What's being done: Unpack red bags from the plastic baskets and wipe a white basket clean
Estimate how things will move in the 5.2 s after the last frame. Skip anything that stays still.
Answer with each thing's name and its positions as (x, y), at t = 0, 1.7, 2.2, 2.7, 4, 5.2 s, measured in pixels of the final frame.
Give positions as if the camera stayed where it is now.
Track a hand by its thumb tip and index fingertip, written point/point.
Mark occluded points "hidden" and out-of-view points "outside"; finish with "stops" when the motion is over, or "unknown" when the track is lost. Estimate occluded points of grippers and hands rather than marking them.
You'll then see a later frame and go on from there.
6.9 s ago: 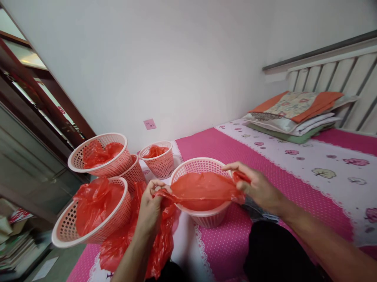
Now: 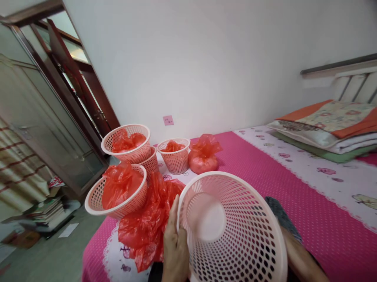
pale pink perforated plastic basket: (227, 231) (212, 201) (219, 198) (219, 197) (208, 196) (216, 195)
gray speckled cleaning cloth: (282, 217) (282, 217) (282, 217) (282, 217) (282, 217) (248, 171)
left hand: (183, 223)/(177, 198) (180, 188)/(177, 177) unknown
right hand: (274, 214)/(257, 215) (236, 182)/(234, 188) (242, 182)/(239, 190) (245, 182)/(239, 182) (235, 179)/(231, 180) unknown

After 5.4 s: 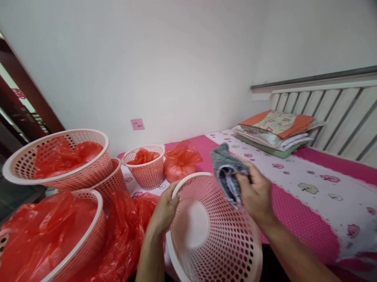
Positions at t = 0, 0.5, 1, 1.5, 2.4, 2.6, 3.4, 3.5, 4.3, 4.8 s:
pale pink perforated plastic basket: (211, 231) (213, 240) (214, 241) (216, 245) (164, 212) stops
gray speckled cleaning cloth: (229, 174) (185, 186) (191, 192) (213, 182) (215, 204) (199, 209) (198, 209) (198, 209) (234, 207) (217, 225)
left hand: (182, 196)/(187, 182) (185, 200)/(191, 195) (189, 194)/(193, 191) (188, 194)/(194, 184) (160, 184)/(161, 179) (184, 189)/(200, 182) unknown
right hand: (236, 172)/(230, 162) (185, 196)/(173, 179) (198, 184)/(184, 175) (227, 161)/(226, 161) (223, 164)/(215, 160) (196, 193)/(185, 183) (209, 209)/(190, 196) (214, 199)/(198, 187) (262, 155)/(254, 145) (211, 175)/(204, 170)

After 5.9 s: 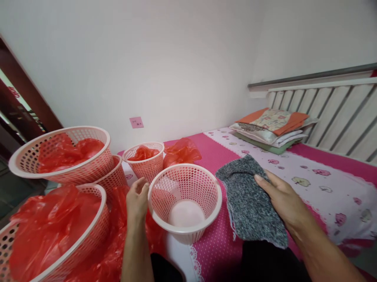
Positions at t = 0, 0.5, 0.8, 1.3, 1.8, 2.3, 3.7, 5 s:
pale pink perforated plastic basket: (185, 202) (207, 228) (215, 229) (222, 234) (211, 232) (205, 227) (199, 227) (193, 203)
gray speckled cleaning cloth: (250, 201) (218, 169) (195, 178) (219, 178) (219, 193) (234, 208) (207, 182) (228, 198)
left hand: (150, 181)/(147, 178) (173, 193)/(177, 183) (183, 193)/(190, 178) (192, 195)/(200, 186) (181, 195)/(187, 185) (176, 193)/(179, 184) (171, 192)/(173, 182) (164, 187)/(164, 181)
right hand: (250, 174)/(245, 166) (227, 141)/(219, 137) (198, 165)/(197, 151) (191, 185)/(192, 185) (203, 181)/(204, 178) (224, 193)/(222, 170) (202, 179)/(198, 171) (232, 190)/(231, 188)

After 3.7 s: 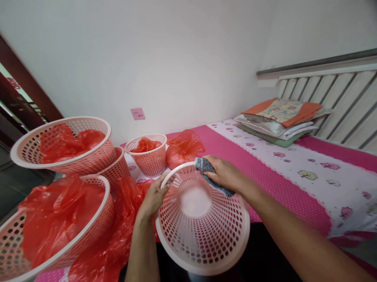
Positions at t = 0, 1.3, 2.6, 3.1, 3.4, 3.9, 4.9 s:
pale pink perforated plastic basket: (202, 218) (196, 194) (199, 190) (199, 188) (200, 189) (196, 191) (203, 200)
gray speckled cleaning cloth: (211, 174) (232, 190) (177, 212) (186, 213) (192, 213) (216, 213) (235, 208)
left hand: (174, 183)/(176, 173) (167, 178)/(167, 173) (166, 184)/(168, 171) (168, 184)/(171, 171) (169, 185)/(171, 171) (166, 187)/(169, 171) (174, 183)/(170, 164)
right hand: (206, 171)/(201, 163) (237, 182)/(236, 180) (181, 215)/(174, 202) (178, 242)/(177, 207) (181, 223)/(173, 205) (226, 217)/(209, 210) (238, 228)/(233, 220)

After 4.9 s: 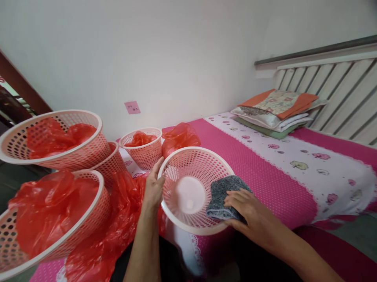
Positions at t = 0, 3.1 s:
pale pink perforated plastic basket: (197, 191) (210, 201)
gray speckled cleaning cloth: (227, 197) (183, 184)
left hand: (168, 176)/(164, 157) (174, 167)/(181, 163)
right hand: (229, 216)/(224, 208) (175, 179)/(177, 178)

